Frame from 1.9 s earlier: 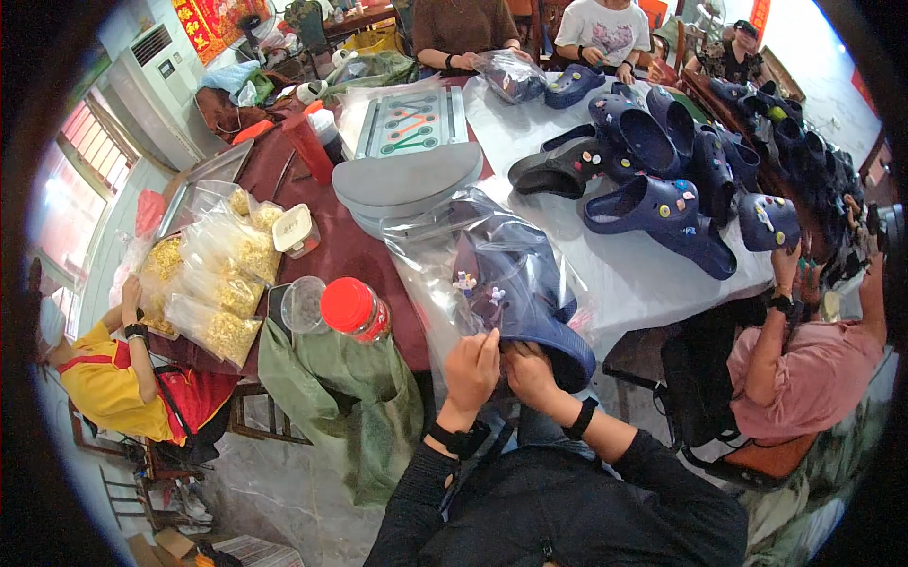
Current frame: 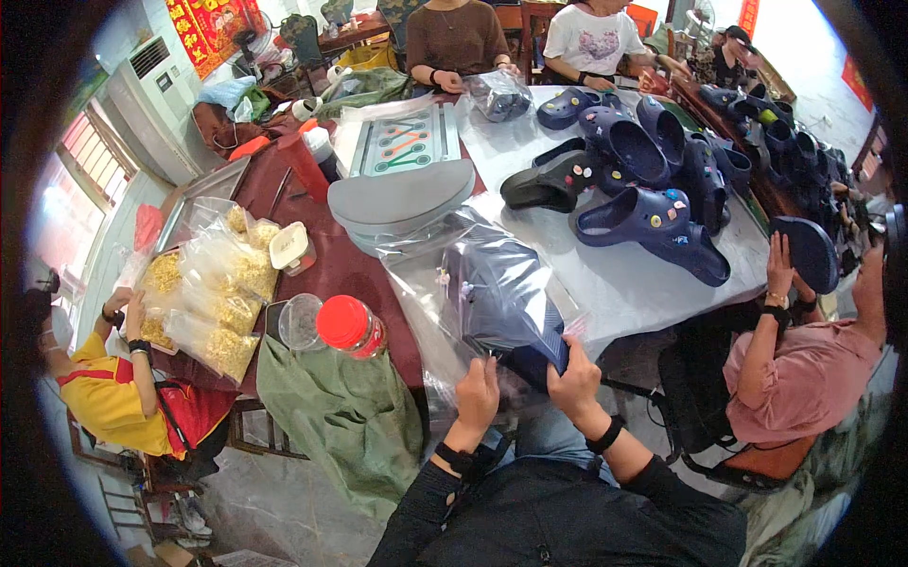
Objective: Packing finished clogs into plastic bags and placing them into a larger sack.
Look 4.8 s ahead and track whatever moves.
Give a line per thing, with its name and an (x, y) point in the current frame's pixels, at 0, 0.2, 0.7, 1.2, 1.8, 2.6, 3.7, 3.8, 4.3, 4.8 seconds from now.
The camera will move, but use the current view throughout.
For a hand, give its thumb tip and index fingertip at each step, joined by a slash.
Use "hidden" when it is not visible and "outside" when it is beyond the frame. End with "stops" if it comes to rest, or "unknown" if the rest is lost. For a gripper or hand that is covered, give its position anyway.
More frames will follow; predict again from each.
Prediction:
navy clog with white charms: (508, 315) (506, 310) (495, 304) (464, 303) (452, 297) (478, 292) (348, 443) (356, 439) (371, 434) (332, 435)
navy clog: (519, 281) (519, 278) (518, 270) (500, 269) (494, 273) (508, 262) (351, 410) (357, 414) (378, 413) (324, 412)
clear plastic bag: (482, 291) (481, 290) (482, 288) (474, 292) (474, 291) (477, 300) (346, 438) (359, 438) (382, 433) (331, 428)
green woven sack: (343, 414) (343, 414) (343, 414) (343, 414) (343, 414) (343, 414) (312, 394) (312, 412) (328, 430) (332, 428)
left hand: (493, 362)/(486, 374) (493, 362)/(486, 375) (510, 367)/(500, 374) (456, 360)/(459, 370) (464, 367)/(459, 377) (414, 405)/(411, 398) (269, 463)/(270, 462) (264, 466)/(263, 467) (280, 474)/(265, 470) (272, 476)/(266, 472)
right hand: (554, 362)/(567, 335) (553, 359)/(566, 332) (534, 348)/(562, 322) (509, 397)/(489, 354) (500, 383)/(491, 341) (533, 336)/(531, 302) (422, 443)/(400, 418) (415, 442)/(400, 414) (396, 426)/(398, 409) (345, 425)/(345, 429)

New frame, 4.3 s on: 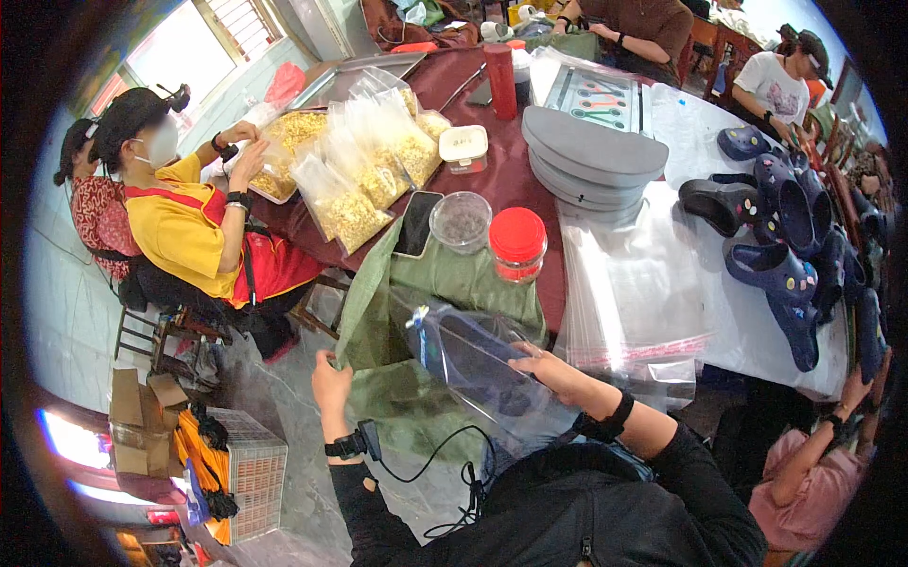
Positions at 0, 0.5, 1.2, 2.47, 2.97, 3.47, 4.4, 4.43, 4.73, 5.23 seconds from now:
navy clog with white charms: (468, 361) (425, 347) (411, 333) hidden hidden hidden hidden hidden hidden hidden
navy clog: (485, 344) (427, 321) (421, 319) hidden hidden hidden hidden hidden hidden hidden
clear plastic bag: (480, 366) (426, 340) (414, 330) hidden hidden hidden hidden hidden hidden hidden
green woven sack: (418, 340) (421, 340) (425, 345) (443, 323) stops
navy clog with yellow and white charms: (868, 329) (868, 329) (868, 329) (868, 329) (868, 329) (868, 329) (868, 329) (868, 329) (812, 226) (826, 235)
left hand: (345, 364)/(329, 354) (334, 363)/(329, 356) (305, 338)/(304, 336) (522, 328)/(520, 316) (586, 338)/(592, 321) (581, 337)/(587, 319) (594, 353)/(613, 339) (595, 353)/(614, 338) (602, 349)/(618, 334) (615, 349)/(633, 332)
right hand: (508, 364)/(508, 349) (453, 342)/(443, 347) (498, 416)/(494, 402) (590, 330)/(593, 304) (596, 326)/(601, 300) (670, 308)/(691, 296) (717, 278)/(736, 261) (737, 268)/(758, 253) (777, 249)/(791, 239) (780, 278)/(789, 278)

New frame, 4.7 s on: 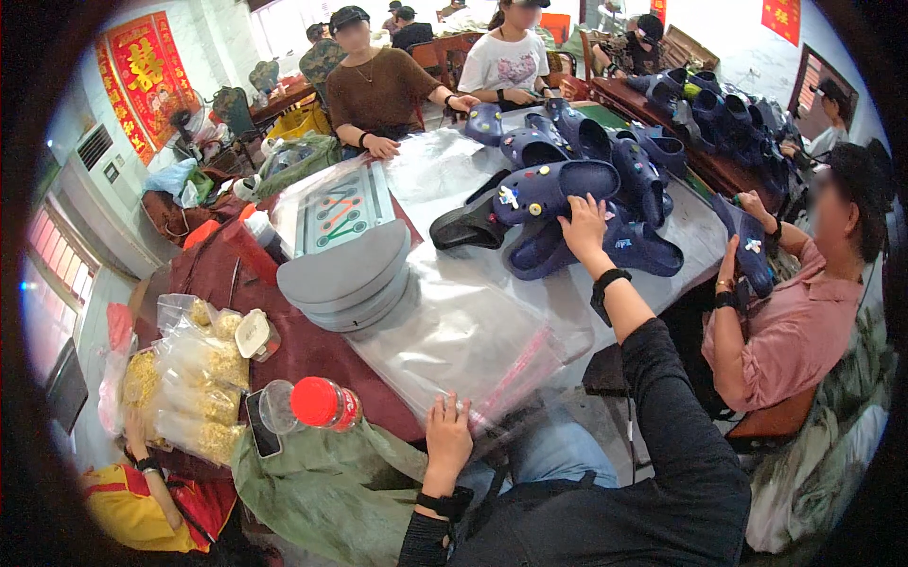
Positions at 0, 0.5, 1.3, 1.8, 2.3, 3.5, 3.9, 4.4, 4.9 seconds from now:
navy clog with yellow and white charms: (556, 189) (555, 210) (550, 403) (551, 410) (551, 424) (509, 398) (514, 396) (505, 411) (505, 391)
clear plastic bag: (465, 337) (465, 337) (453, 342) (454, 341) (456, 340) (441, 338) stops
left hand: (461, 423)/(466, 402) (473, 414)/(476, 392) (470, 394)/(466, 373) (468, 395)/(467, 374) (456, 384)/(454, 366) (450, 375)/(441, 358) stops
right hand: (560, 216)/(567, 196) (566, 252)/(574, 245) (580, 394)/(579, 387) (577, 401)/(576, 395) (565, 408)/(562, 406) (526, 376)/(520, 379) (534, 385)/(533, 380) (513, 399)/(515, 394) (518, 387)/(525, 385)

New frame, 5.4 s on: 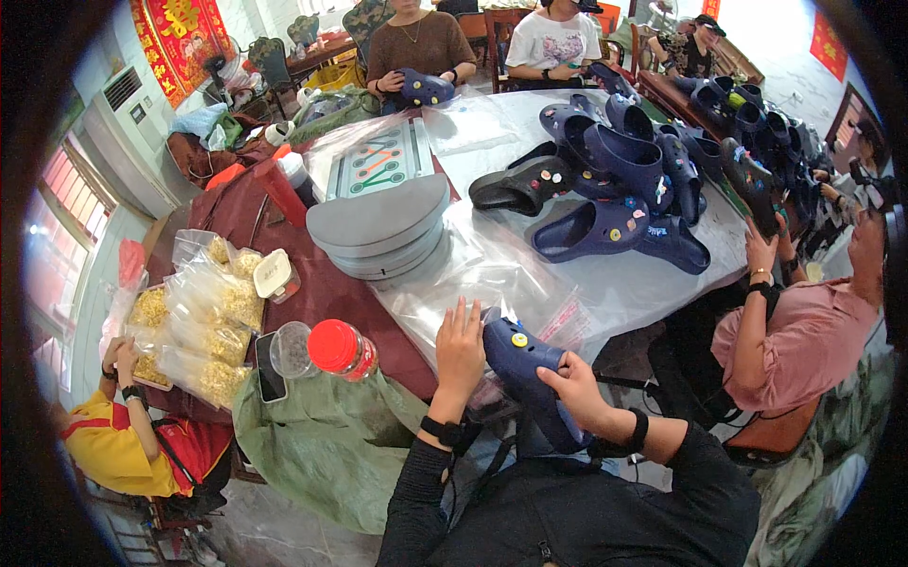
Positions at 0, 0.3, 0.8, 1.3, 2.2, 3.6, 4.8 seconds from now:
navy clog with yellow and white charms: (535, 378) (514, 345) (503, 330) (496, 321) (531, 346) (532, 353) (513, 324)
clear plastic bag: (480, 298) (477, 294) (482, 295) (487, 292) (483, 294) (478, 279) (497, 283)
left hand: (480, 328)/(476, 302) (486, 331)/(481, 304) (480, 339)/(481, 311) (485, 346)/(485, 318) (481, 352)/(453, 326) (494, 368)/(504, 370) (477, 360)/(485, 349)
right hand: (540, 368)/(546, 364) (526, 331)/(531, 331) (517, 304)/(516, 313) (495, 300)/(492, 303) (538, 325)/(532, 327) (553, 350)/(532, 344) (533, 305)/(517, 304)

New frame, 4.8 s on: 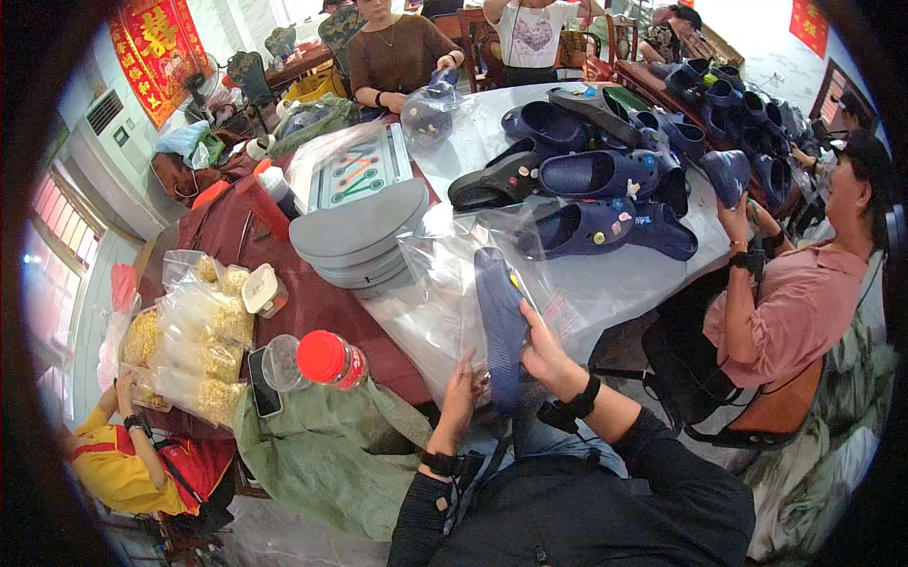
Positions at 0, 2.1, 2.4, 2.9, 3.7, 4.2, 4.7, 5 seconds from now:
navy clog with yellow and white charms: (501, 323) (477, 283) (472, 284) stops
clear plastic bag: (482, 283) (470, 302) stops
navy clog with round colorful charms: (576, 228) (576, 228) (576, 228) (576, 228) (576, 228) (576, 228) (568, 227) (539, 217)
left hand: (467, 362)/(475, 350) (458, 397)/(447, 358) (460, 397)/(449, 357) (469, 380)/(452, 349) stops
right hand: (519, 303)/(503, 303) (488, 356)/(506, 316) (489, 345)/(505, 308) (490, 335)/(507, 301) (566, 293)/(578, 275) (585, 244)/(597, 228) (576, 227)/(621, 213) (558, 231)/(589, 209)

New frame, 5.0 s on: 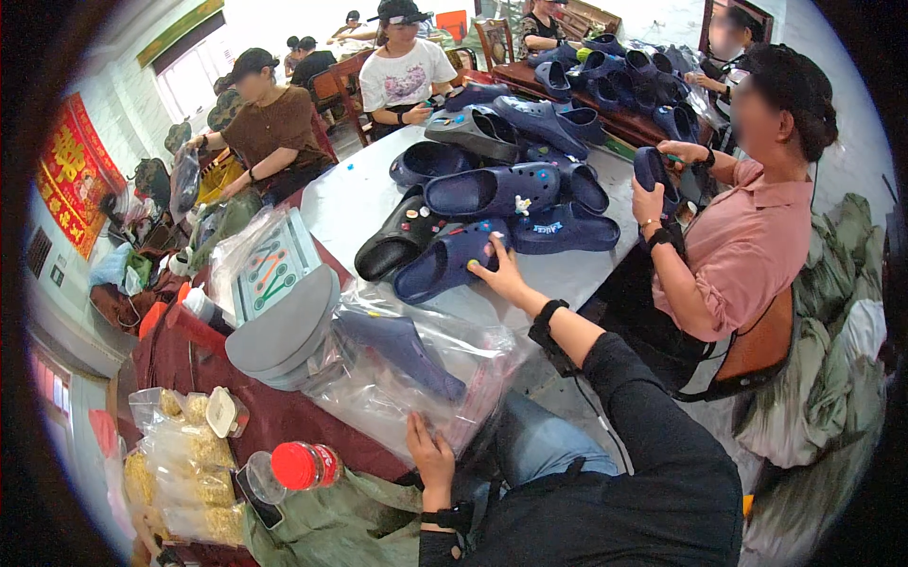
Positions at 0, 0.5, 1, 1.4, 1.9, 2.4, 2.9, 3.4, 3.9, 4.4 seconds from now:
clear plastic bag: (414, 366) (414, 366) (414, 366) (414, 366) (414, 366) (414, 366) (414, 366) (414, 366) (398, 361) (395, 357)
navy clog with lettering charm: (565, 231) (567, 227) (562, 239) (545, 260) (534, 262) stops
navy clog with white and pink charms: (548, 123) (548, 123) (548, 123) (548, 123) (548, 123) (548, 123) (538, 111) (427, 178) (517, 431) (527, 422)
left hand: (438, 434)/(415, 413) (436, 432)/(414, 412) (436, 431)/(415, 412) (435, 433)/(414, 413) (434, 431)/(413, 412) (448, 452)/(422, 425) (459, 447)/(440, 424) (460, 434)/(438, 414) (447, 429)/(428, 404) (440, 418)/(418, 399)
right hand: (474, 266)/(500, 232) (549, 230)/(570, 214) (551, 230)/(564, 229) (537, 250)/(546, 249) (530, 244)/(542, 239) (567, 183)/(588, 165) (569, 156)/(575, 142) (500, 249)/(513, 225) (583, 432)/(579, 429) (580, 440)/(578, 438)

